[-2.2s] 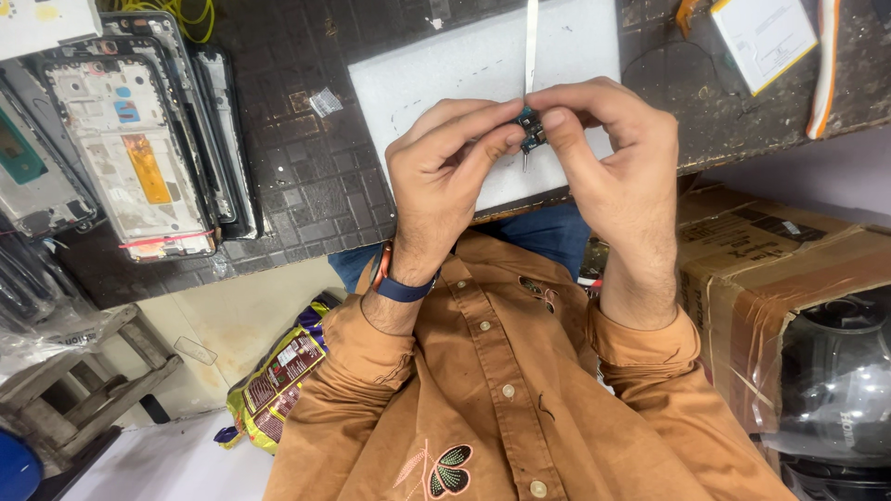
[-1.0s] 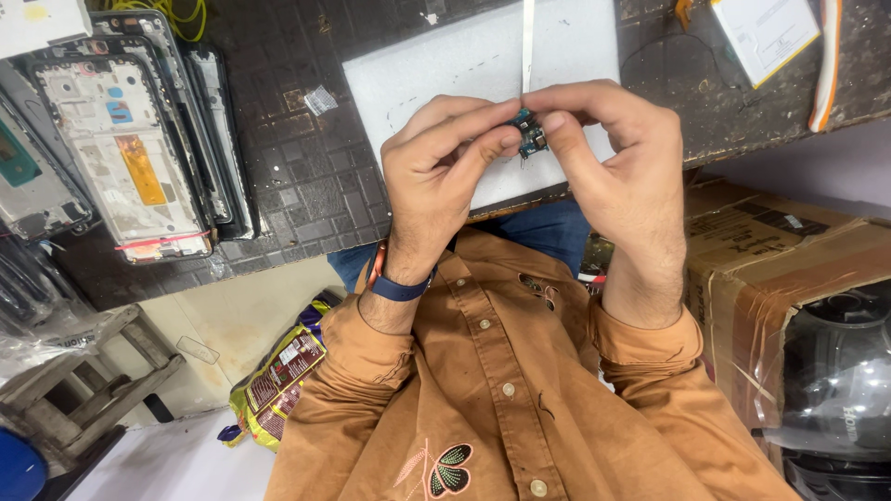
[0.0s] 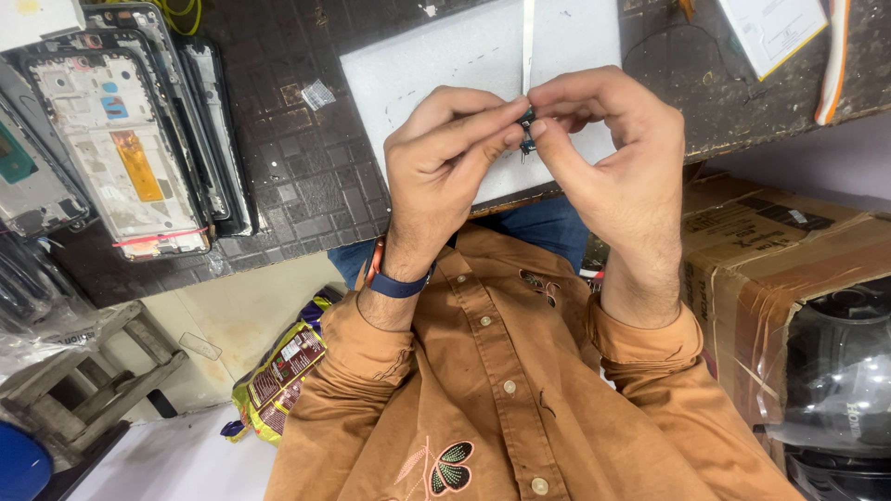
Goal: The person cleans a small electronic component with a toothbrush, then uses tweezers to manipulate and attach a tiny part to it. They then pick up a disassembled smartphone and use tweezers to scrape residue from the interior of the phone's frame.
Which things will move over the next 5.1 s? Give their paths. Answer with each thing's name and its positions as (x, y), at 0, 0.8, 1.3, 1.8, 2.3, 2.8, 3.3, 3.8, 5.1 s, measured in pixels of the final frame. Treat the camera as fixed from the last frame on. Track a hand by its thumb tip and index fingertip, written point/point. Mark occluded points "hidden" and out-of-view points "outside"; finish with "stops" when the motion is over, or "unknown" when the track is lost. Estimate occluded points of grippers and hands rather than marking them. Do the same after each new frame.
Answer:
left hand: (514, 130)/(521, 99) (501, 132)/(506, 128) (500, 136)/(497, 108) (508, 135)/(502, 113) (502, 133)/(498, 118) (503, 123)/(508, 119) (506, 119)/(508, 118) (508, 113)/(509, 115) (526, 123)/(522, 108)
right hand: (540, 124)/(542, 103) (526, 139)/(541, 124) (544, 127)/(561, 133) (525, 126)/(545, 152) (532, 124)/(557, 127) (533, 122)/(547, 110) (530, 123)/(546, 114) (524, 135)/(544, 117) (541, 119)/(551, 100)

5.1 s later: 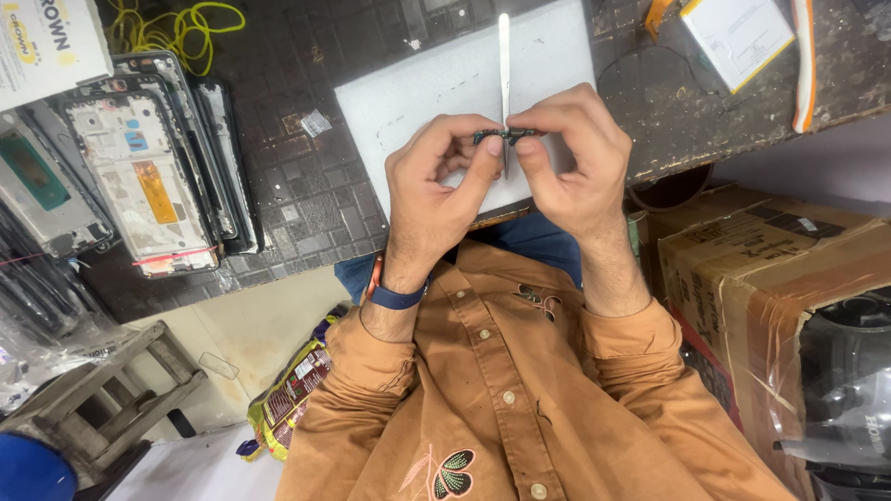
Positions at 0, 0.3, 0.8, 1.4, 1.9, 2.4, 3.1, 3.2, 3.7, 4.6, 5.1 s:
small blue circuit board: (504, 135) (505, 137) (504, 136) (499, 130) (495, 131) (491, 126) (480, 60) (479, 19) outside outside outside
left hand: (497, 143)/(495, 129) (498, 142)/(496, 126) (497, 141)/(496, 124) (498, 141)/(496, 113) (495, 142)/(493, 122) (488, 144)/(487, 121) (494, 104)/(485, 45) (497, 59)/outside outside outside outside
right hand: (510, 138)/(521, 122) (521, 130)/(529, 118) (515, 136)/(527, 114) (516, 135)/(528, 109) (546, 126)/(534, 103) (503, 135)/(525, 104) (516, 123)/(535, 90) (517, 122)/(535, 92) (531, 120)/(538, 93) (520, 123)/(533, 98) (520, 123)/(529, 105)

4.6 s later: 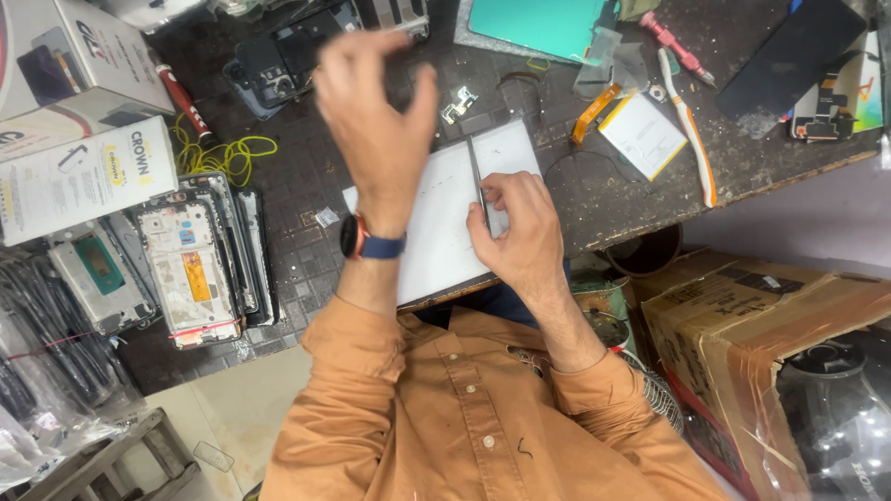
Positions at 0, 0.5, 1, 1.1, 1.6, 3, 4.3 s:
metal tweezers: (477, 184) (476, 182) (483, 207) (480, 203) (464, 177) (464, 186) (536, 182)
smartphone frame with black panel: (400, 14) (399, 10) (403, 89) (421, 131) (510, 281) (469, 349) (391, 217)
left hand: (427, 73)/(396, 43) outside (408, 117)/(394, 106) (429, 173)/(415, 154) (494, 313)/(481, 300) (453, 386)/(471, 390) (390, 207)/(398, 202)
right hand: (478, 206)/(485, 188) (479, 206)/(483, 192) (477, 206)/(490, 199) (474, 223)/(493, 195) (470, 204)/(476, 191) (472, 203)/(478, 197) (513, 198)/(522, 190)

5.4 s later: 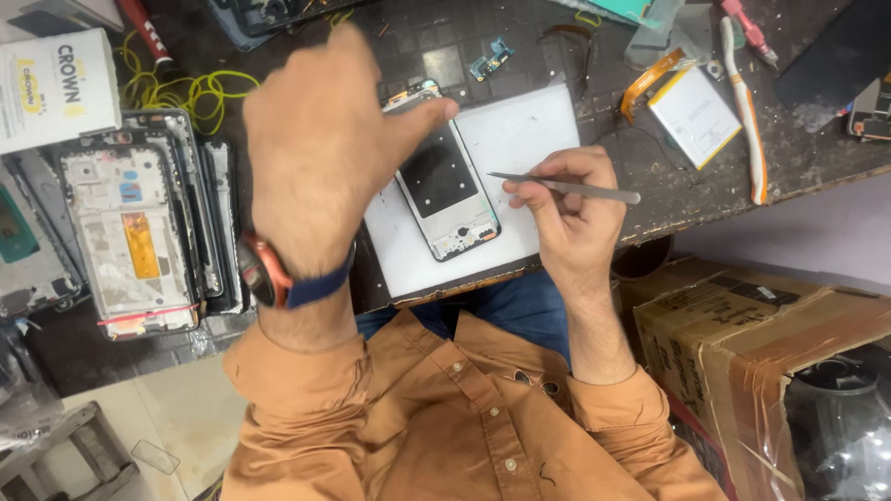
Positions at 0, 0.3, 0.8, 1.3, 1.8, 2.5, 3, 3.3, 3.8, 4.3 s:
metal tweezers: (567, 188) (604, 187) (573, 228) (517, 226) (524, 220) (525, 215) (557, 243) (591, 232) (609, 227) (574, 237)
smartphone frame with black panel: (440, 173) (452, 163) (448, 168) (453, 163) (464, 167) (474, 167) (476, 157) (480, 154) (496, 159) (483, 159)
left hand: (447, 116)/(359, 87) (466, 169)/(413, 66) (465, 184)/(415, 71) (478, 171)/(455, 77) (463, 188)/(481, 89) (470, 190)/(493, 95) (471, 176)/(487, 74) (470, 173)/(487, 67) (483, 179)/(500, 77) (478, 171)/(509, 60)
right hand: (525, 181)/(550, 172) (587, 182)/(579, 169) (549, 206)/(558, 207) (508, 227)/(526, 234) (516, 225)/(532, 226) (522, 226)/(534, 224) (543, 229)/(548, 229) (552, 232)/(554, 230) (574, 230)/(574, 233) (536, 238)/(537, 231)

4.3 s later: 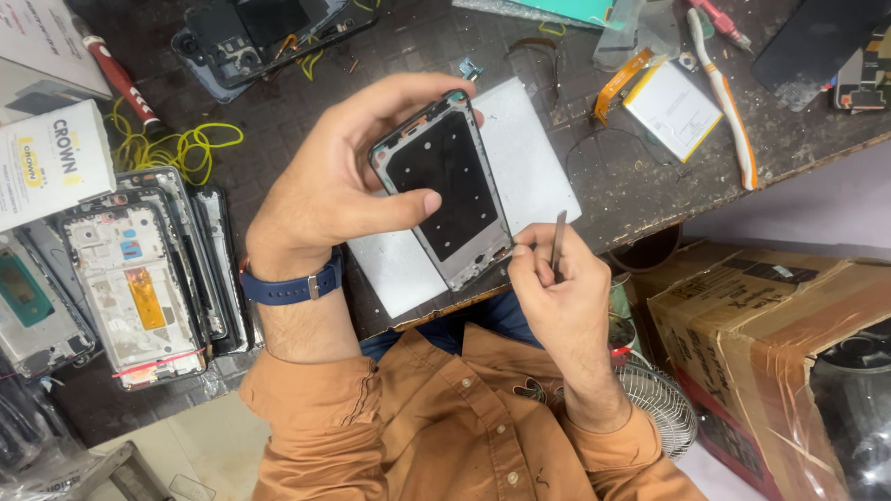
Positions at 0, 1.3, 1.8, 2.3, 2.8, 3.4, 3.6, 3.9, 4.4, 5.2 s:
metal tweezers: (557, 246) (598, 285) (633, 289) (682, 239) (645, 237) (582, 219) (574, 224) (571, 233) (582, 226) (599, 239)
smartphone frame with black panel: (443, 189) (452, 205) (432, 199) (437, 198) (452, 193) (452, 201) (449, 202) (452, 206) (445, 211) (447, 213)
left hand: (439, 201)/(455, 93) (426, 208)/(463, 137) (412, 208)/(451, 144) (431, 193)/(454, 132) (449, 167)/(428, 135) (452, 176)/(431, 131) (453, 177)/(431, 130) (455, 181)/(433, 133) (448, 183)/(425, 132) (448, 187)/(428, 140)
right hand: (519, 251)/(520, 244) (566, 259)/(580, 252) (607, 271)/(607, 270) (665, 233)/(648, 239) (626, 228)/(629, 213) (539, 241)/(575, 202) (532, 247)/(570, 214) (553, 246)/(568, 216) (586, 257)/(578, 219) (590, 256)/(596, 228)

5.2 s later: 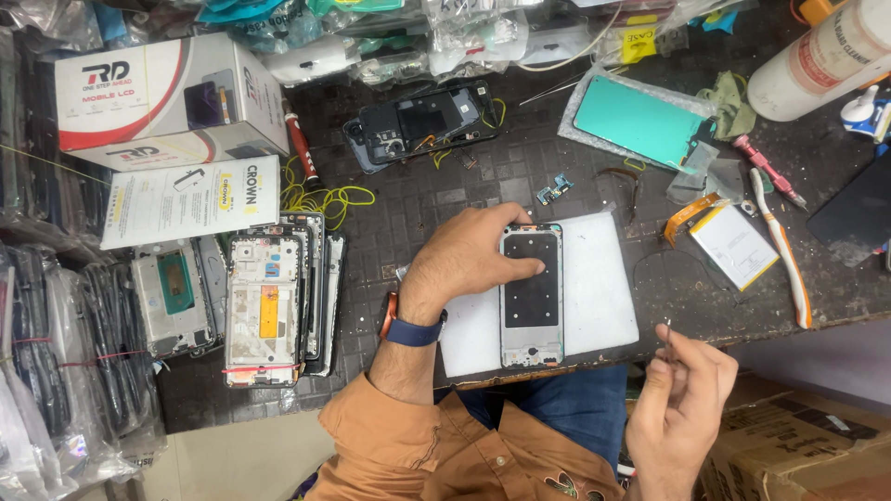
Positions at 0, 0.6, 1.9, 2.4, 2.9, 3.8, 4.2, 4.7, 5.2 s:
metal tweezers: (667, 345) (670, 414) (619, 423) (604, 409) (601, 392) (600, 390) (598, 395) (597, 386) (586, 361)
right hand: (656, 358)/(665, 334) (623, 383)/(648, 383) (591, 377)/(601, 383) (587, 362)/(589, 370) (582, 348)/(587, 356) (580, 345)/(585, 350) (582, 351)/(587, 361) (580, 343)/(586, 353) (574, 326)/(578, 333)

